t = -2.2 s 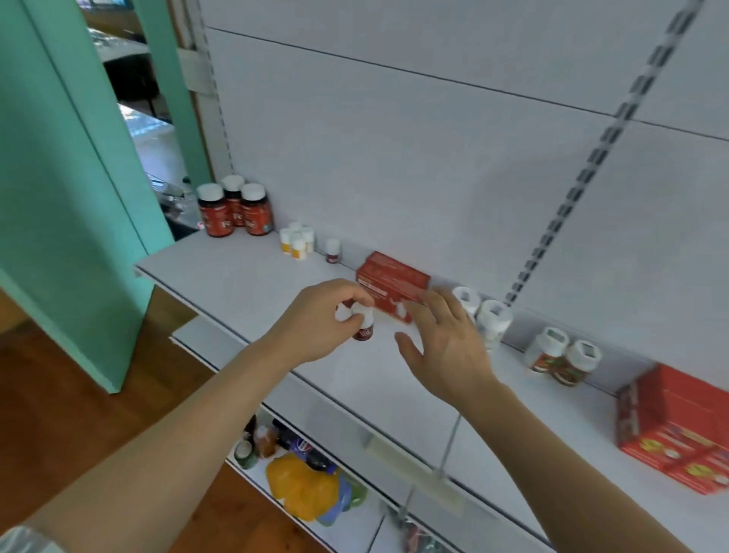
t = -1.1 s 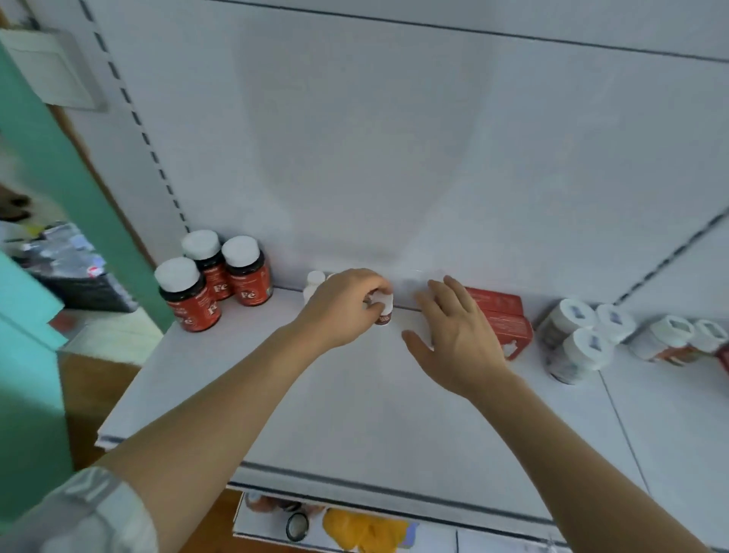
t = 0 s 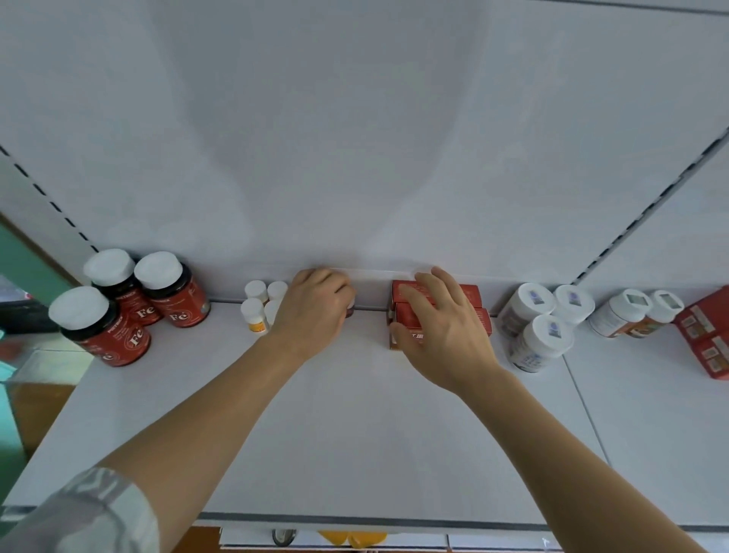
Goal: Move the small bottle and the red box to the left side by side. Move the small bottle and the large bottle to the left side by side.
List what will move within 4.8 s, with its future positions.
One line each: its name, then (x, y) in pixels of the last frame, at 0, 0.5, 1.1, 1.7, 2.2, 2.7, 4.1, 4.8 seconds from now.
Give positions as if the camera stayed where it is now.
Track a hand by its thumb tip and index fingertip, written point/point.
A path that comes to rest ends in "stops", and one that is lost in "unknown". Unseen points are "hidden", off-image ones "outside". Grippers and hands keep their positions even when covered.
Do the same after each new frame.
left hand: (335, 307)/(343, 303) (371, 296)/(371, 277) (690, 441)/(668, 366) outside outside outside outside outside
right hand: (400, 322)/(409, 293) (426, 338)/(442, 299) (697, 507)/outside outside outside outside outside outside

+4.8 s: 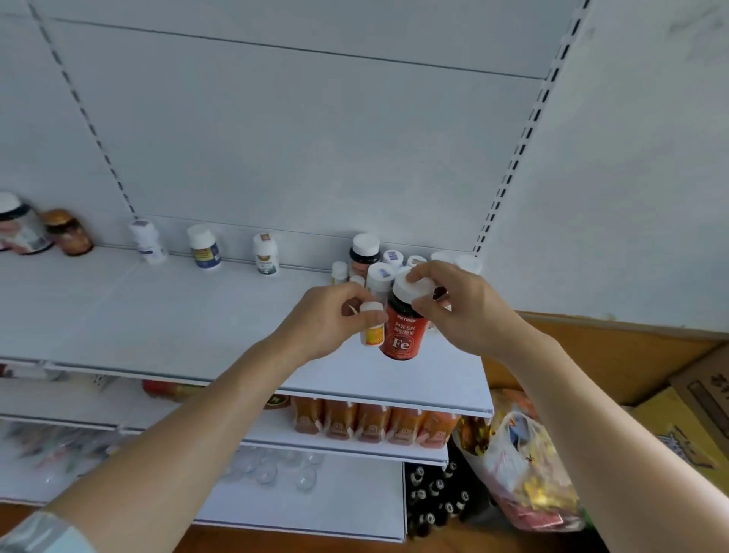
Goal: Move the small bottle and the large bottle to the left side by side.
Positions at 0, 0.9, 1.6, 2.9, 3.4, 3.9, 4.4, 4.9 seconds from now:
small white bottle with yellow label: (372, 324) outside outside outside outside outside outside hidden
large red Fe bottle with white cap: (406, 318) (46, 290) outside outside outside outside outside outside
left hand: (384, 314)/(375, 308) (28, 287)/(39, 271) outside outside outside outside outside outside
right hand: (417, 298)/(411, 279) (57, 267)/(47, 249) outside outside outside outside outside outside

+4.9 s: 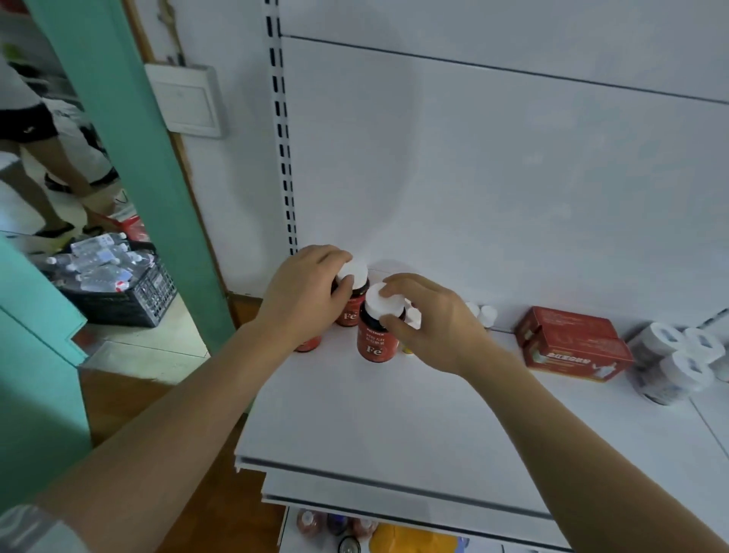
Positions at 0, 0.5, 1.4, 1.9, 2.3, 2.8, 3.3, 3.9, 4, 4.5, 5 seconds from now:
large red Fe bottle with white cap: (379, 325) (342, 324) stops
left hand: (347, 277)/(347, 259) (317, 287)/(316, 264) (488, 319)/(468, 290) outside outside outside outside outside outside outside outside
right hand: (389, 315)/(384, 293) (348, 320)/(345, 298) (515, 353)/(548, 319) outside outside outside outside outside outside outside outside

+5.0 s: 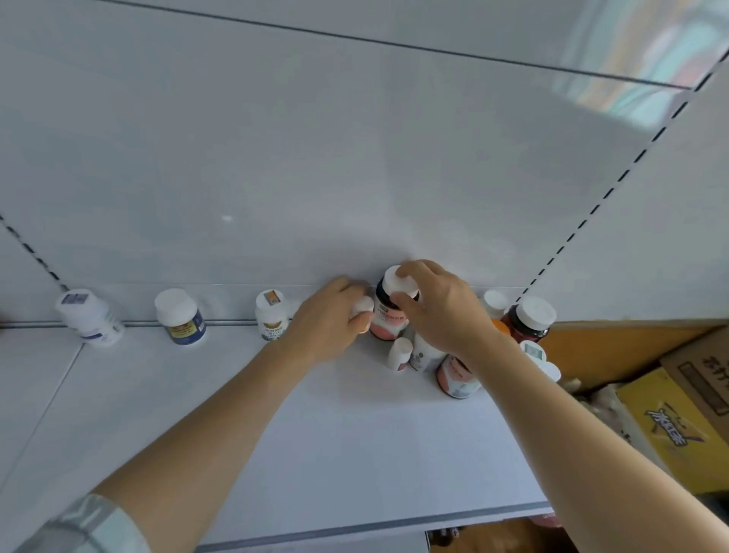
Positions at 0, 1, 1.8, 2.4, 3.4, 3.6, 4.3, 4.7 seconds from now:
small white bottle with yellow label: (362, 310) (289, 374) outside outside outside outside outside outside
large dark bottle with pink and white label: (392, 306) (335, 363) outside outside outside outside outside outside
left hand: (368, 313)/(372, 293) (291, 365)/(298, 335) outside outside outside outside outside outside
right hand: (398, 293)/(401, 276) (339, 345)/(330, 319) outside outside outside outside outside outside

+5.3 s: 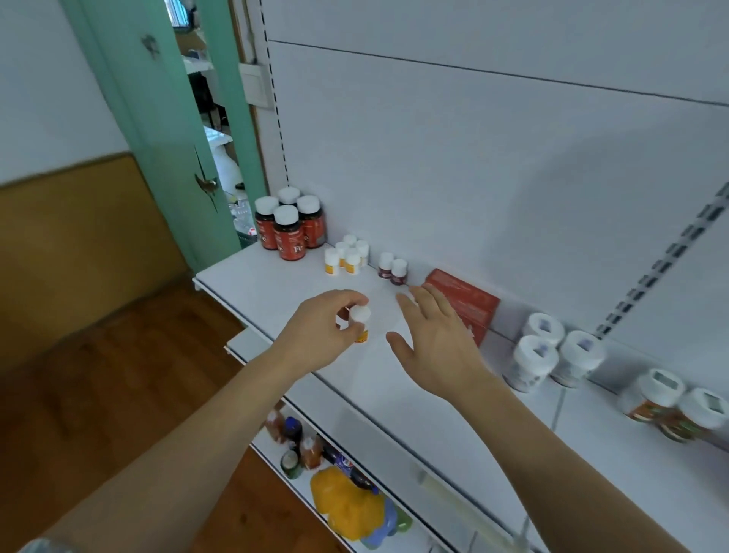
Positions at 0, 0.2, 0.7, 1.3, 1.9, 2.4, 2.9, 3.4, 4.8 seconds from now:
small white bottle with yellow label: (360, 323) (343, 284) (343, 261) (344, 269) stops
left hand: (361, 322)/(368, 301) (343, 283)/(349, 264) (338, 254)/(349, 247) (335, 267)/(345, 260) (325, 264)/(340, 252) (368, 267)/(378, 256) (587, 430)/(607, 387) unknown
right hand: (393, 332)/(406, 295) (366, 295)/(380, 264) (354, 274)/(373, 253) (353, 278)/(375, 257) (354, 275)/(374, 255) (378, 288)/(410, 277) (606, 487)/(689, 488) unknown

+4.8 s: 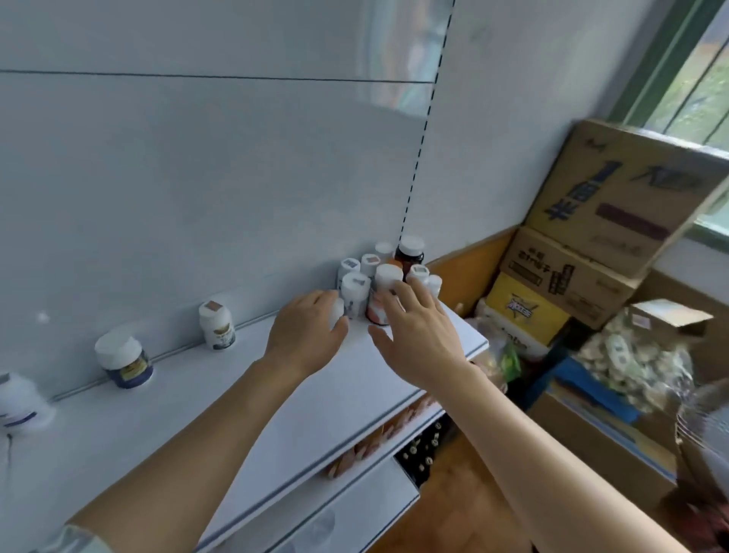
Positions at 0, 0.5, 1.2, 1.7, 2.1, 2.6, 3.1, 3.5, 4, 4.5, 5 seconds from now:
small white bottle with dark red label: (337, 310) (341, 302) (325, 292) (287, 334) (142, 482) outside hidden hidden hidden hidden hidden
large white bottle with grey print: (354, 294) (354, 290) (347, 270) (312, 310) (184, 431) outside hidden hidden hidden hidden hidden
left hand: (342, 316)/(334, 296) (344, 302)/(335, 300) (317, 282)/(319, 272) (276, 324)/(283, 309) (140, 471)/(134, 446) outside unknown
right hand: (372, 323)/(384, 287) (358, 291)/(356, 278) (350, 259)/(336, 245) (307, 299)/(288, 281) (168, 426)/(140, 398) outside unknown

